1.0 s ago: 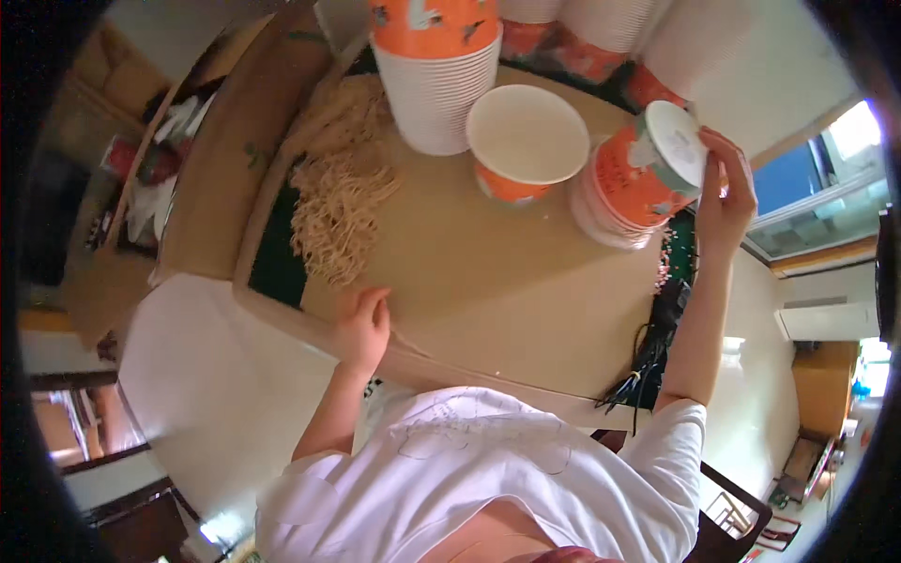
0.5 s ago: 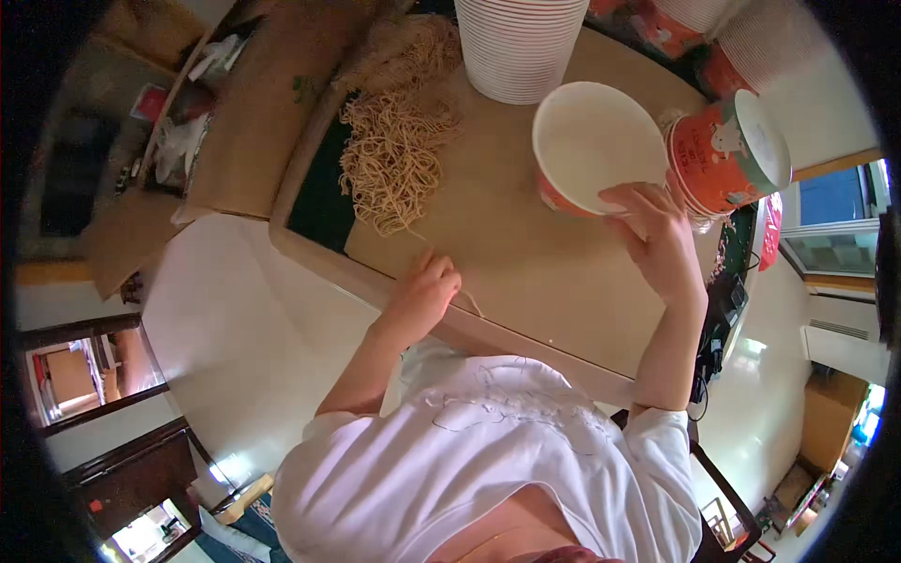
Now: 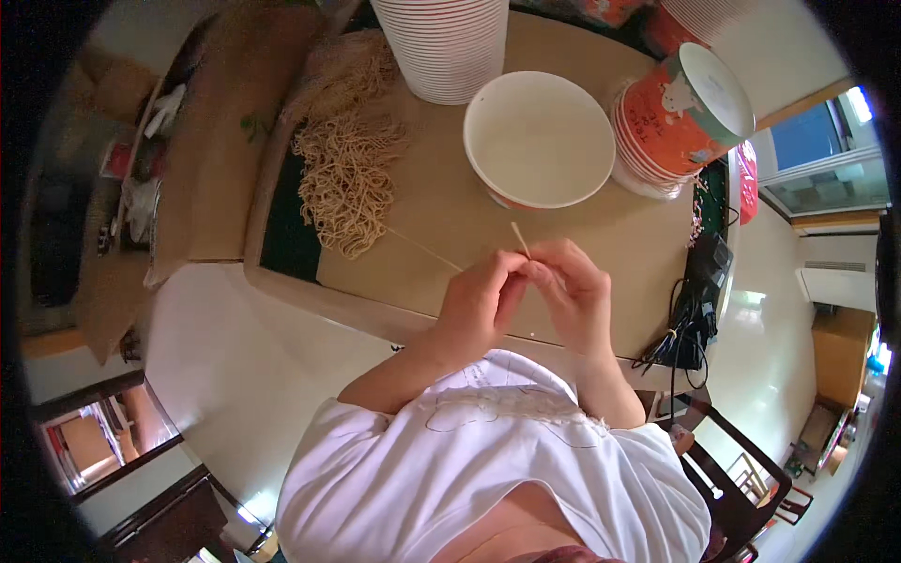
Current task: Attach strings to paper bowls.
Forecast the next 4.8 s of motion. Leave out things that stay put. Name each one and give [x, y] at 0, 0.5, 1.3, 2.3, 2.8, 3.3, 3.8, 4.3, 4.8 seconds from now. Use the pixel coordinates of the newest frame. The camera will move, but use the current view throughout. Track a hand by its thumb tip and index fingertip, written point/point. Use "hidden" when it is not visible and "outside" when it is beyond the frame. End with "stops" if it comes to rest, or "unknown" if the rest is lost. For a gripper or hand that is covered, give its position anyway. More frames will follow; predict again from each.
orange paper bowl with white inside: [538, 141] [538, 141] [538, 141] [538, 141] [485, 161] [478, 195] [477, 204] stops
beige twine string: [448, 262] [533, 296] [699, 287] [635, 265] [630, 239] [640, 239] [637, 243] [637, 242] [630, 241]
left hand: [516, 277]/[520, 264] [515, 371]/[529, 351] [520, 348]/[537, 339] [576, 286]/[605, 273] [474, 214]/[483, 191] [511, 249]/[539, 215] [528, 254]/[520, 256] [528, 251]/[516, 255] [526, 258]/[521, 240]
right hand: [529, 265]/[522, 259] [664, 259]/[653, 258] [818, 328]/[812, 304] [713, 228]/[713, 214] [545, 218]/[540, 218] [536, 246]/[531, 248] [534, 268]/[536, 260] [537, 264]/[533, 260] [539, 248]/[536, 248]

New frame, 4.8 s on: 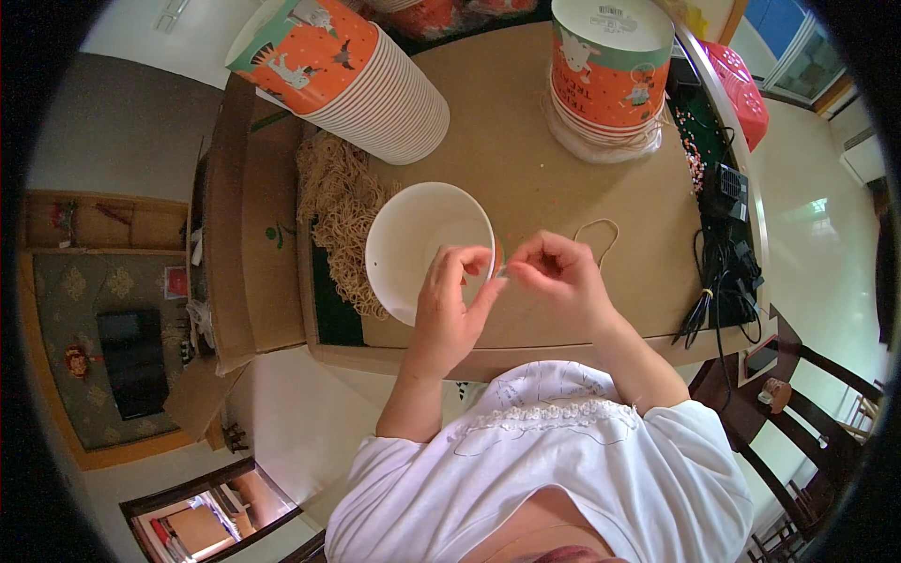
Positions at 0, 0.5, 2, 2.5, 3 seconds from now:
orange paper bowl with white inside: [429, 249] [427, 253] [435, 260] [441, 249] [441, 231]
beige twine string: [604, 221] [607, 222] [490, 333] [499, 334] [509, 338]
left hand: [501, 278]/[488, 265] [461, 280]/[457, 238] [506, 230]/[513, 238] [521, 244]/[511, 237] [526, 250]/[523, 243]
right hand: [512, 265]/[513, 265] [477, 249]/[483, 242] [515, 237]/[504, 220] [531, 230]/[529, 222] [531, 222]/[527, 218]

